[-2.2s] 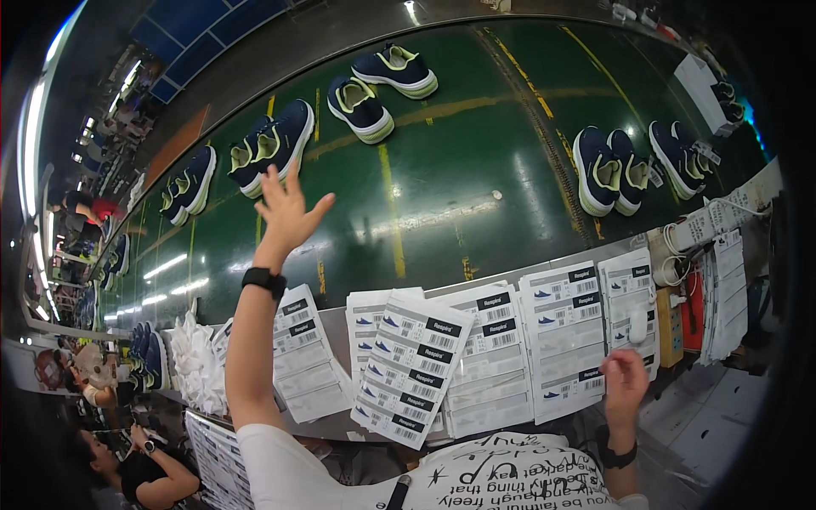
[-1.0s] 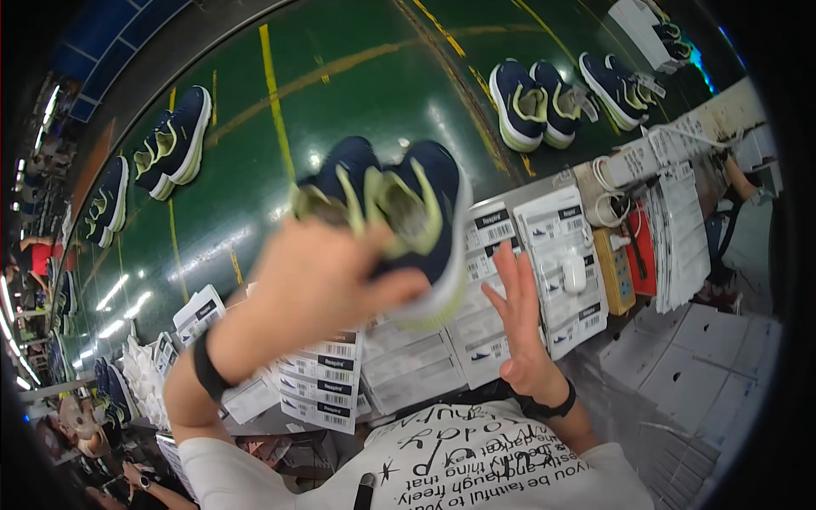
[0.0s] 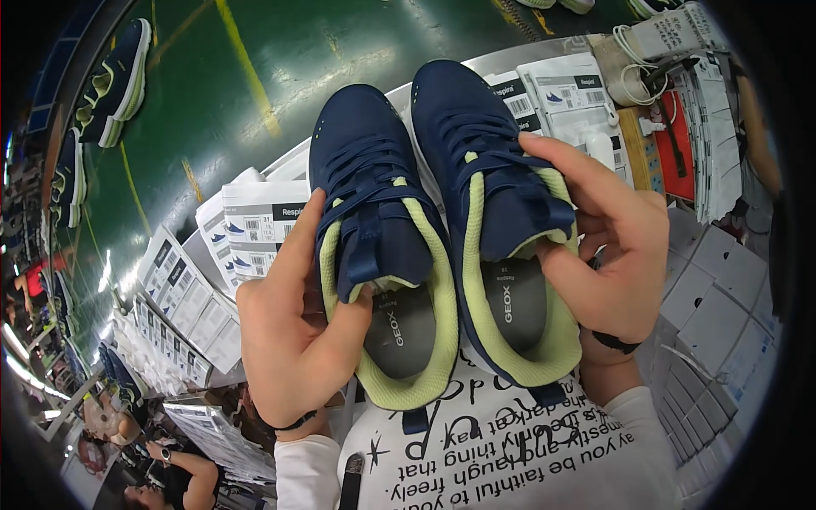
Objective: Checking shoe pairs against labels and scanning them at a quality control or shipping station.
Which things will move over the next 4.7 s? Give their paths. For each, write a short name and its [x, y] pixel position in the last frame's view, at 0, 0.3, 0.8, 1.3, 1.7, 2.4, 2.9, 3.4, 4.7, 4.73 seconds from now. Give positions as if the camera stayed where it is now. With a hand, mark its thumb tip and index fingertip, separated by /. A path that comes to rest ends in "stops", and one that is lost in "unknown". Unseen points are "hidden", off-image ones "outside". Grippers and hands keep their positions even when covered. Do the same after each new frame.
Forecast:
navy sneaker with lime lining: [380, 242] [381, 248] [375, 221] [333, 272] [405, 287] [317, 245] [295, 198] [260, 22] stops
navy sneaker with lime lining: [495, 217] [495, 220] [485, 191] [502, 242] [610, 181] [531, 185] [477, 141] [398, 5] stops
small white earbud case: [600, 150] [600, 150] [600, 150] [600, 150] [600, 150] [600, 150] [600, 150] [587, 133] [506, 229] [503, 233]
left hand: [351, 295]/[321, 200] [358, 308]/[317, 207] [390, 308]/[320, 233] [294, 322]/[272, 286] [345, 361]/[329, 258] [369, 300]/[343, 202] [276, 192]/[254, 140] [205, 60]/[187, 23] [503, 250]/[491, 208] [504, 254]/[492, 208]
right hand: [570, 242]/[537, 155] [574, 247]/[551, 154] [534, 244]/[546, 176] [578, 239]/[567, 184] [657, 223]/[652, 201] [636, 246]/[638, 217] [562, 208]/[546, 172] [576, 121]/[586, 101] [574, 240]/[571, 215] [567, 248]/[563, 223]

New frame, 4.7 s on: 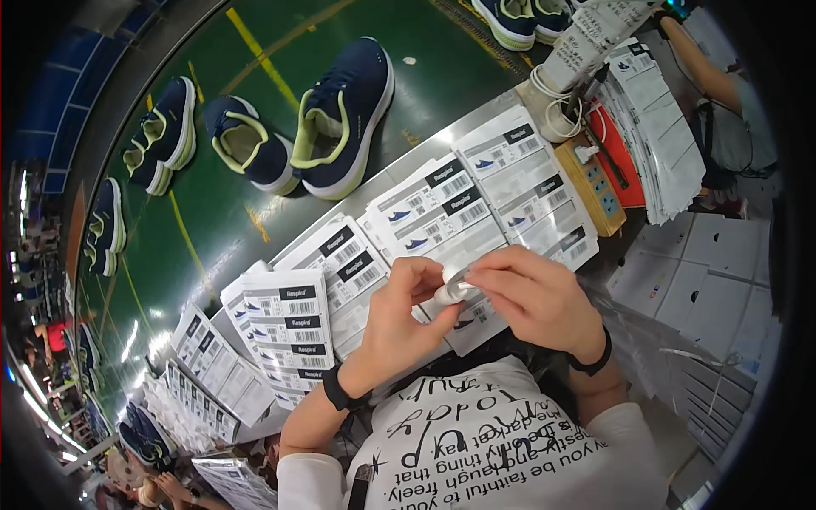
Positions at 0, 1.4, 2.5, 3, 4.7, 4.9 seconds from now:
small white earbud case: [455, 288] [298, 444] hidden hidden hidden hidden
stack of mostly peeled label sheets: [525, 187] [525, 187] [525, 187] [530, 182] [545, 181] [545, 181]
barcode shoe label sticker: hidden hidden hidden hidden [538, 186] [476, 219]
left hand: [456, 305]/[437, 270] [298, 454]/[298, 459] [499, 290]/[496, 262] [530, 202]/[517, 212] [486, 219]/[477, 198] [384, 224]/[420, 236]
right hand: [498, 290]/[483, 271] [449, 335]/[438, 326] [524, 238]/[532, 204] [563, 225]/[569, 196] [517, 255]/[531, 231] [479, 213]/[493, 184]

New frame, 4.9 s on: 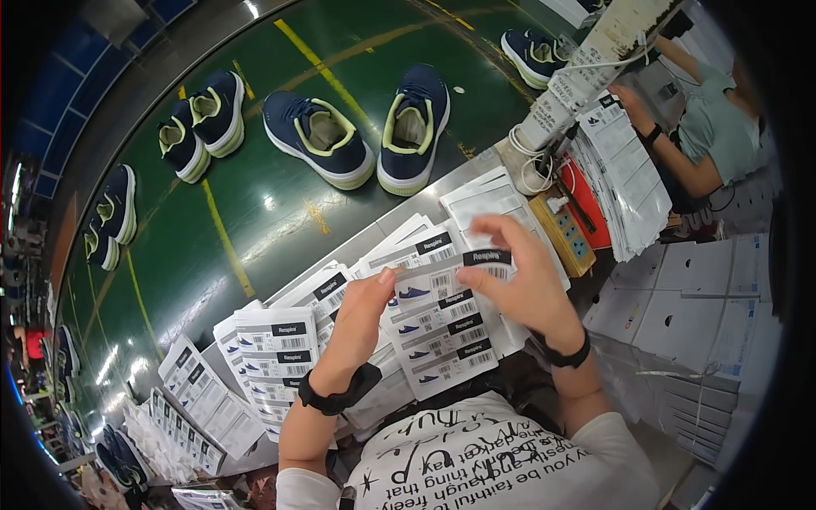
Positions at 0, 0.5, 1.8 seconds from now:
stack of mostly peeled label sheets: [500, 213] [500, 213] [549, 232]
barcode shoe label sticker: [469, 265] [418, 98] [410, 86]
left hand: [384, 270]/[413, 283] [266, 219]/[233, 179] [451, 312]/[481, 285]
right hand: [469, 262]/[481, 236] [426, 99]/[452, 77] [566, 271]/[568, 254]

